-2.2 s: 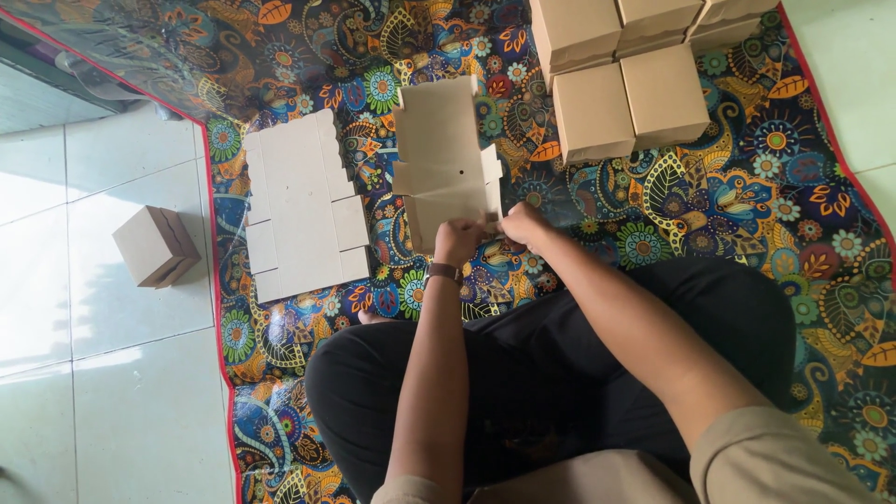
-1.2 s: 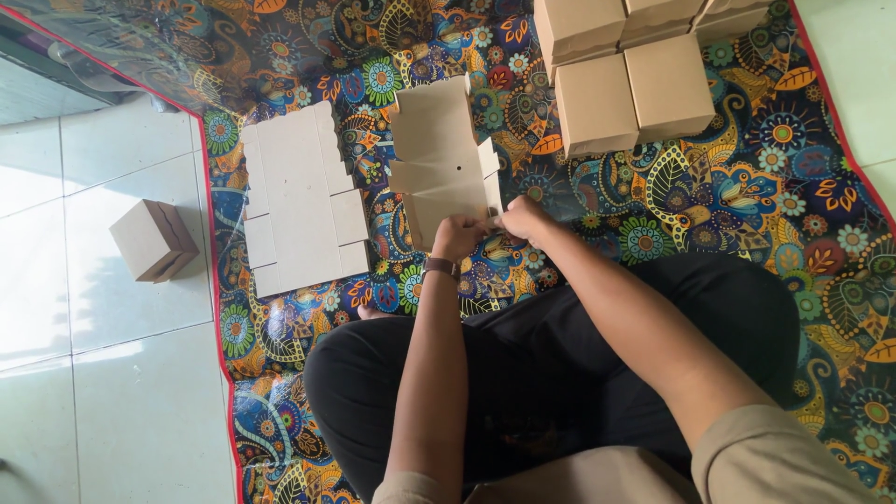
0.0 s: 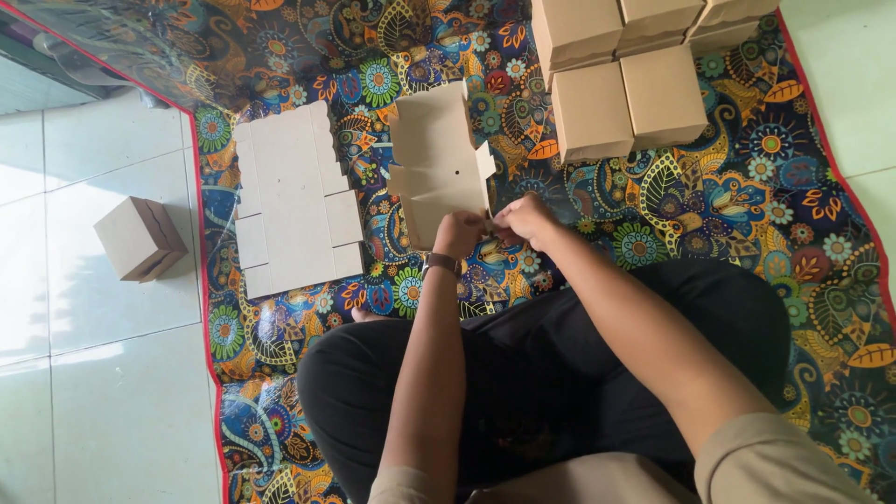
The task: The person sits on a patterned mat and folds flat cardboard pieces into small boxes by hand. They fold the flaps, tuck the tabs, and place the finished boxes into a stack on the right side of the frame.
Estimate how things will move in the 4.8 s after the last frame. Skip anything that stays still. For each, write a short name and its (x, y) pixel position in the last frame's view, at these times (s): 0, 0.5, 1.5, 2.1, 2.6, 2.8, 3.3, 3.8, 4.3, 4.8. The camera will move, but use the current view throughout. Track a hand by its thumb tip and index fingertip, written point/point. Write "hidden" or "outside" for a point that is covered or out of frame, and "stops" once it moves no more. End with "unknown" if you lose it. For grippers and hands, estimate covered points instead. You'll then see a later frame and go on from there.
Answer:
partly folded brown cardboard box: (441, 167) (446, 168) (448, 172) (473, 140) (488, 145) (498, 149) (496, 158) (501, 176) (503, 184) (506, 188)
left hand: (485, 225)/(483, 220) (472, 240)/(483, 235) (439, 222)/(425, 222) (462, 201)/(445, 178) (452, 189)/(446, 180) (452, 194)/(448, 195) (439, 202)/(444, 209) stops
right hand: (493, 220)/(496, 220) (490, 227)/(494, 227) (507, 214)/(510, 200) (449, 145)/(468, 158) (469, 146)/(473, 138) (470, 169)/(474, 142) (455, 189)/(454, 180) (471, 189)/(494, 177) (469, 191)/(481, 180) (471, 205)/(479, 173)

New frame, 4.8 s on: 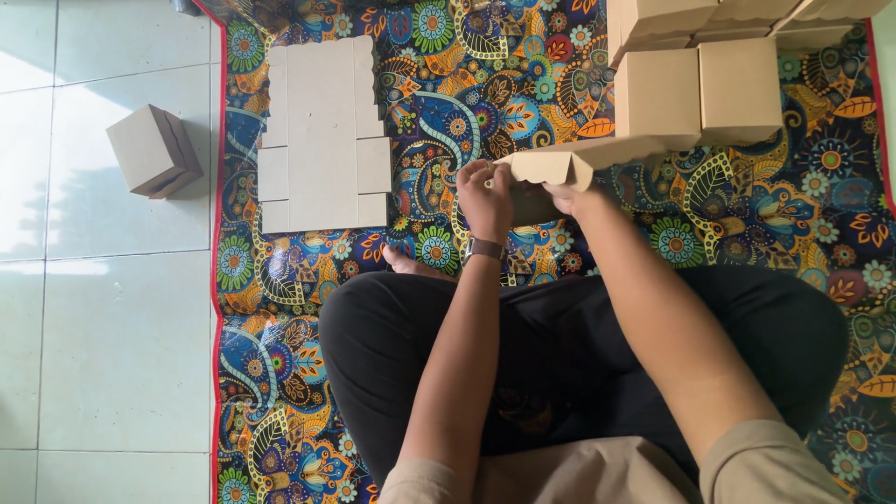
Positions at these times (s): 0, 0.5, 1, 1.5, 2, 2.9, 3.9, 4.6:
left hand: (501, 168)/(499, 173) (505, 168)/(505, 173) (507, 170)/(506, 174) (504, 167)/(505, 172) (502, 169)/(502, 173) (501, 172)/(494, 165) (507, 191)/(507, 170) (507, 208)/(504, 209)
right hand: (516, 179)/(529, 147) (520, 183)/(533, 154) (522, 186)/(533, 155) (523, 187)/(532, 154) (523, 178)/(540, 158) (513, 167)/(525, 153) (509, 180)/(505, 172) (513, 191)/(502, 188)

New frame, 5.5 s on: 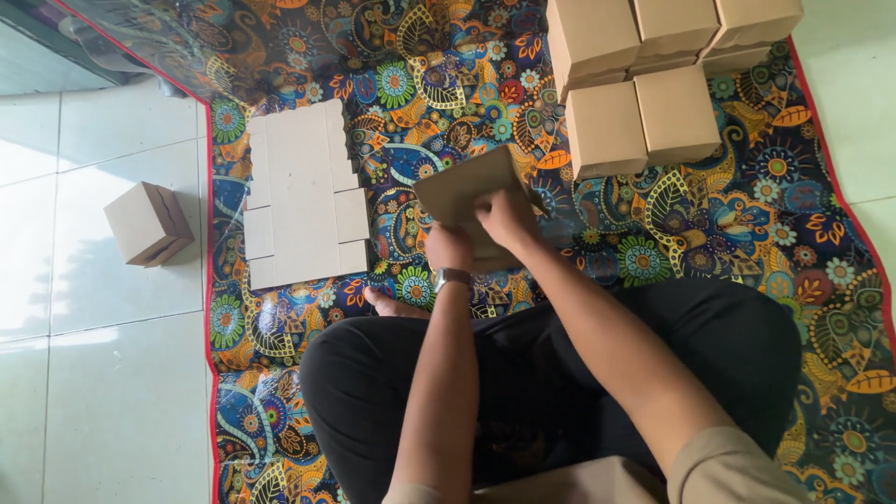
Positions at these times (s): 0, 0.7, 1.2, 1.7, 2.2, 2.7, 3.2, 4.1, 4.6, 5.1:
partly folded brown cardboard box: (473, 200) (462, 182) (409, 211) (427, 208) (429, 215) (437, 225) (432, 222) stops
left hand: (458, 230)/(454, 234) (450, 216)/(425, 222) (430, 184)/(431, 199) (439, 213)/(448, 195) (462, 203)/(456, 196) (457, 206)/(450, 198) (462, 194)/(462, 200) stops
right hand: (482, 209)/(479, 204) (489, 184)/(531, 156) (451, 225)/(454, 177) (464, 182)/(473, 170) (466, 190)/(473, 189) (474, 188)/(485, 194) stops

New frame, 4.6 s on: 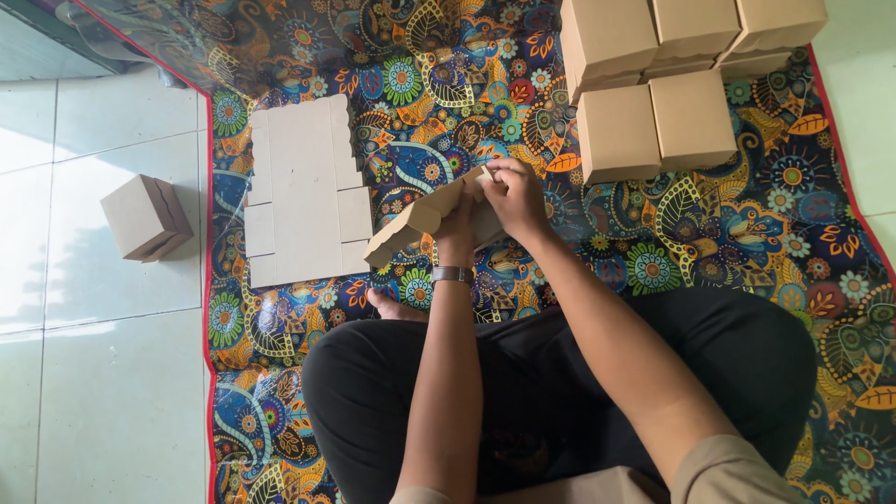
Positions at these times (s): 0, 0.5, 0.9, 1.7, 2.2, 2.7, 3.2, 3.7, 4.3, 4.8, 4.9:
partly folded brown cardboard box: (440, 211) (439, 214) (441, 213) (447, 215) (443, 213) (451, 197) (470, 183) (495, 175) (486, 181) stops
left hand: (478, 182)/(464, 198) (477, 182)/(471, 199) (479, 187)/(468, 196) (486, 187)/(477, 189) (489, 201)/(482, 189) (484, 192)/(483, 195) (418, 188)/(393, 179) (444, 179)/(445, 173) (459, 178)/(460, 175) (461, 179)/(462, 182) (462, 179)/(463, 183)
right hand: (484, 179)/(494, 191) (484, 181)/(491, 189) (485, 182)/(494, 189) (484, 180)/(486, 186) (477, 190)/(482, 176) (490, 182)/(500, 174) (518, 175)/(518, 174) (476, 165)/(489, 162) (476, 170)/(478, 178) (478, 173)/(485, 183) (477, 172)/(486, 182)

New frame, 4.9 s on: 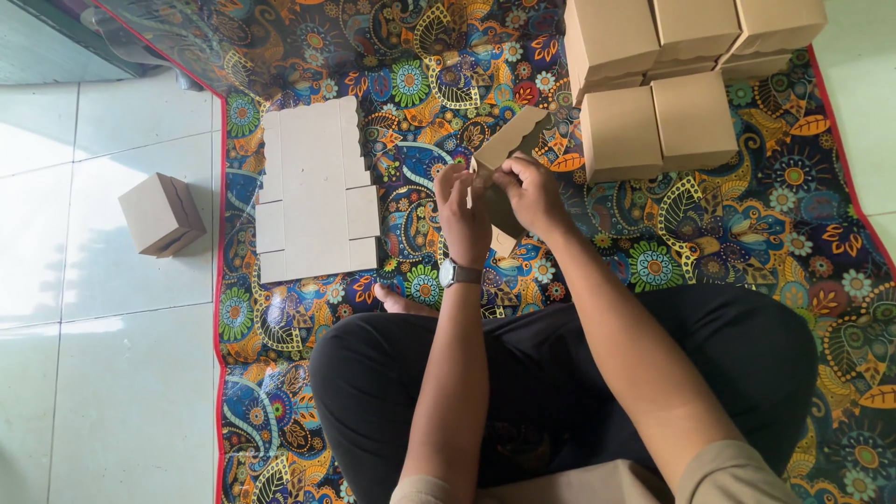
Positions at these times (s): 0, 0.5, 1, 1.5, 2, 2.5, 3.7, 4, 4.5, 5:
partly folded brown cardboard box: (500, 183) (506, 192) (513, 196) (519, 201) (523, 197) (507, 209) (493, 194) (492, 181) (488, 193) (492, 195)
left hand: (476, 179)/(477, 183) (479, 176)/(479, 180) (489, 177)/(482, 176) (505, 181)/(490, 170) (487, 181)/(475, 159) (463, 185)/(459, 165) (448, 175)/(447, 170) (449, 176)/(449, 171) (443, 176)/(443, 170) (466, 182)/(467, 174)
right hand: (492, 172)/(500, 182) (485, 178)/(494, 183) (492, 178)/(488, 173) (491, 179)/(490, 174) (492, 179)/(489, 177) (486, 176)/(493, 180) (496, 177)/(486, 159) (506, 164)/(493, 152) (504, 168)/(490, 158) (492, 167)/(490, 159)

